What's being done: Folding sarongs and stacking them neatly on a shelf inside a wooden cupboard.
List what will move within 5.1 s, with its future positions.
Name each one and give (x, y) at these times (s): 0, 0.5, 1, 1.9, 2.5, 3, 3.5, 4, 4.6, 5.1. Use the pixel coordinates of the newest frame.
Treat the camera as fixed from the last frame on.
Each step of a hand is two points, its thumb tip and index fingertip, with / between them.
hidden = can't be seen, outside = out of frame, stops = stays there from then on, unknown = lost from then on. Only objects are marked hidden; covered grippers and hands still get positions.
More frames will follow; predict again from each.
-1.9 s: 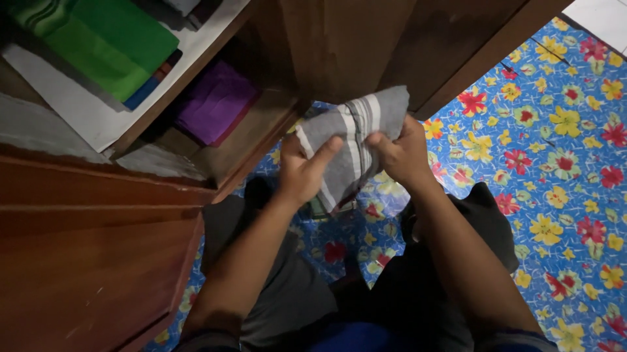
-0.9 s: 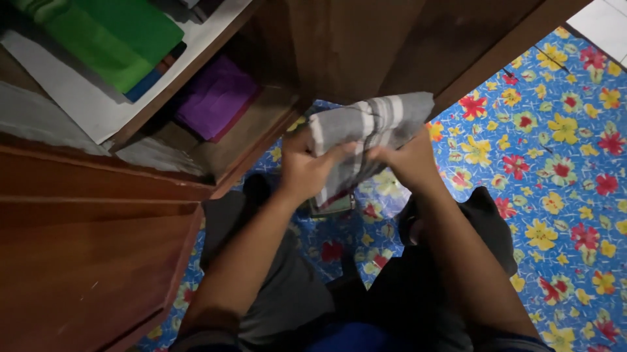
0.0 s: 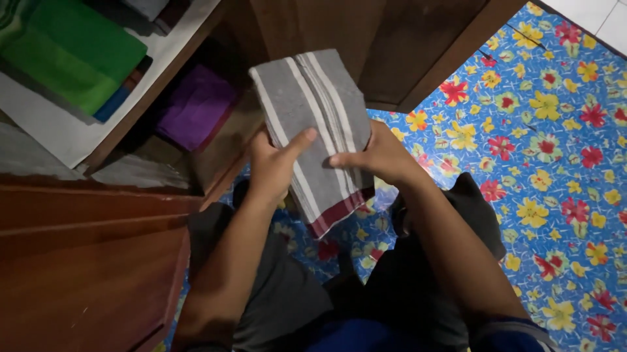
grey striped sarong with maroon border: (315, 139) (327, 150) (343, 149) (340, 146) (339, 141) (317, 135) (318, 150) (373, 139) (343, 137) (337, 172)
left hand: (321, 134)/(298, 125) (329, 135)/(300, 121) (317, 134)/(322, 110) (332, 151)/(313, 116) (336, 150)/(315, 113) (283, 110)/(262, 114) (277, 111)/(235, 88) (340, 170)/(352, 114) (336, 143)/(332, 130) (340, 181)/(326, 157)
right hand: (325, 164)/(333, 134) (333, 136)/(339, 125) (352, 125)/(369, 96) (345, 153)/(357, 116) (344, 135)/(355, 120) (334, 171)/(336, 137) (339, 149)/(330, 122) (385, 101)/(353, 109) (348, 141)/(357, 106) (370, 169)/(332, 139)

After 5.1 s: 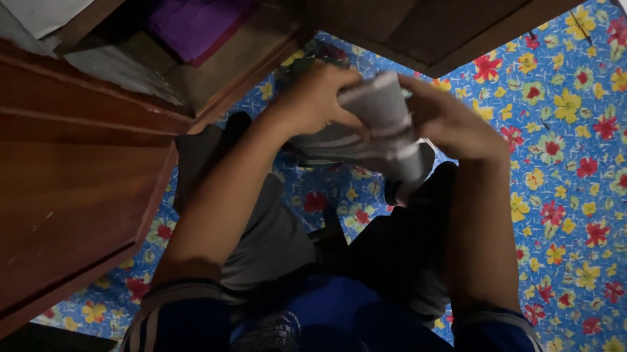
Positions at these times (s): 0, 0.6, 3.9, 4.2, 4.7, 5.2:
grey striped sarong with maroon border: (372, 127) (407, 75) hidden hidden hidden hidden
dark green sarong with patterned band: (304, 83) (304, 83) (330, 105) (333, 115) (334, 115) (429, 81)
left hand: (369, 138)/(358, 107) (368, 94)/(346, 129) (311, 150)/(315, 136) (314, 157)/(321, 137) (317, 147)/(318, 146) (355, 51)/(340, 41)
right hand: (426, 132)/(378, 87) (408, 81)/(413, 62) unknown

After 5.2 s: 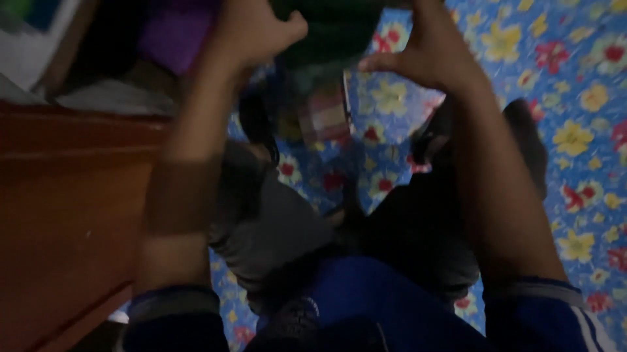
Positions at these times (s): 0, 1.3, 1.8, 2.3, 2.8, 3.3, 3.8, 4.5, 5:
dark green sarong with patterned band: (328, 34) outside outside outside outside outside (367, 21) (374, 27) (359, 7)
left hand: (300, 22)/(277, 16) outside outside (369, 13)/outside (364, 3)/outside outside outside (381, 11)/outside outside

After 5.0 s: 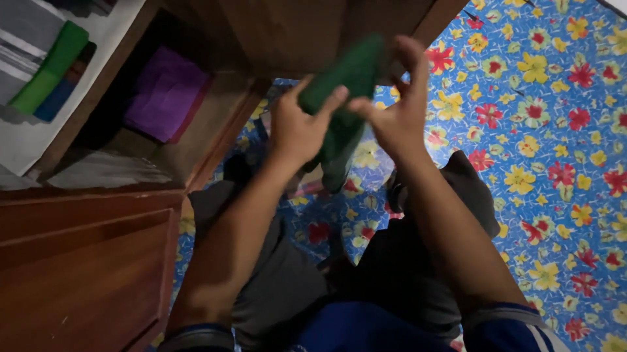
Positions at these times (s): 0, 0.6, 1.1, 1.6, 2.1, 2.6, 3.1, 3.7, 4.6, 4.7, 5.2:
dark green sarong with patterned band: (343, 108) (359, 85) (375, 96) (348, 109) (337, 108) (365, 81) (377, 78) (443, 59) (451, 128) (432, 130) (366, 104)
left hand: (344, 92)/(336, 85) (353, 103)/(342, 70) (369, 120)/(346, 92) (342, 104)/(341, 89) (329, 106)/(328, 88) (347, 122)/(322, 87) (352, 142)/(330, 94) (359, 128)/(346, 111) (388, 166)/(363, 103) (390, 174)/(363, 101) (365, 123)/(333, 83)
right hand: (348, 105)/(391, 44) (359, 101)/(370, 74) (427, 73)/(411, 79) (359, 104)/(387, 73) (332, 122)/(385, 43) (384, 81)/(389, 70) (394, 90)/(408, 51) (513, 50)/(471, 18) (472, 72)/(425, 74) (469, 68)/(405, 64) (404, 71)/(445, 19)

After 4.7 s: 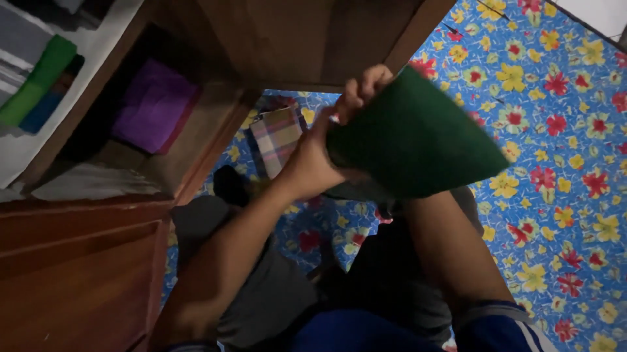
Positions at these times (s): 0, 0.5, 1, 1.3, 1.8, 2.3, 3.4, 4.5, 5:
dark green sarong with patterned band: (411, 137) (349, 113) (340, 136) (330, 141) (334, 134) (331, 129) (401, 86) (334, 132) (316, 123)
left hand: (374, 180)/(346, 111) (348, 132)/(317, 94) (328, 120)/(319, 109) (335, 123)/(318, 104) (341, 121)/(328, 89) (306, 110)/(290, 92) (332, 162)/(315, 135) (336, 132)/(325, 108) (309, 112)/(307, 97)
right hand: (442, 79)/(383, 76) (382, 82)/(419, 35) (392, 86)/(376, 89) (333, 123)/(340, 101) (337, 121)/(356, 103) (344, 114)/(347, 100) (436, 65)/(436, 54) (353, 109)/(364, 95) (321, 128)/(351, 56)

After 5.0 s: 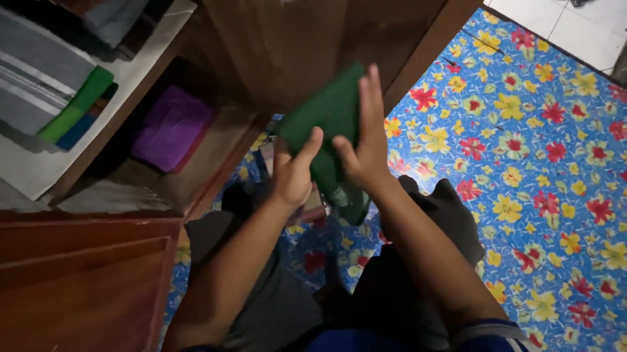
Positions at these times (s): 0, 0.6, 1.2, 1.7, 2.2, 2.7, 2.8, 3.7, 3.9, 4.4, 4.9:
dark green sarong with patterned band: (328, 137) (358, 128) (318, 109) (299, 101) (249, 88) (245, 86) (246, 87) (346, 111) (346, 108) (370, 92) (361, 120)
left hand: (322, 127)/(320, 114) (363, 159)/(354, 134) (317, 130)/(302, 99) (296, 118)/(285, 104) (220, 88)/(257, 78) (243, 92)/(240, 86) (248, 92)/(240, 86) (358, 157)/(346, 107) (361, 162)/(360, 109) (369, 156)/(348, 101) (342, 142)/(328, 127)
right hand: (334, 141)/(362, 77) (394, 108)/(393, 95) (337, 156)/(345, 121) (339, 180)/(339, 138) (384, 134)/(340, 117) (343, 127)/(346, 114) (350, 124)/(349, 117) (325, 170)/(326, 128) (354, 137)/(337, 116) (409, 107)/(388, 91) (368, 123)/(378, 91)

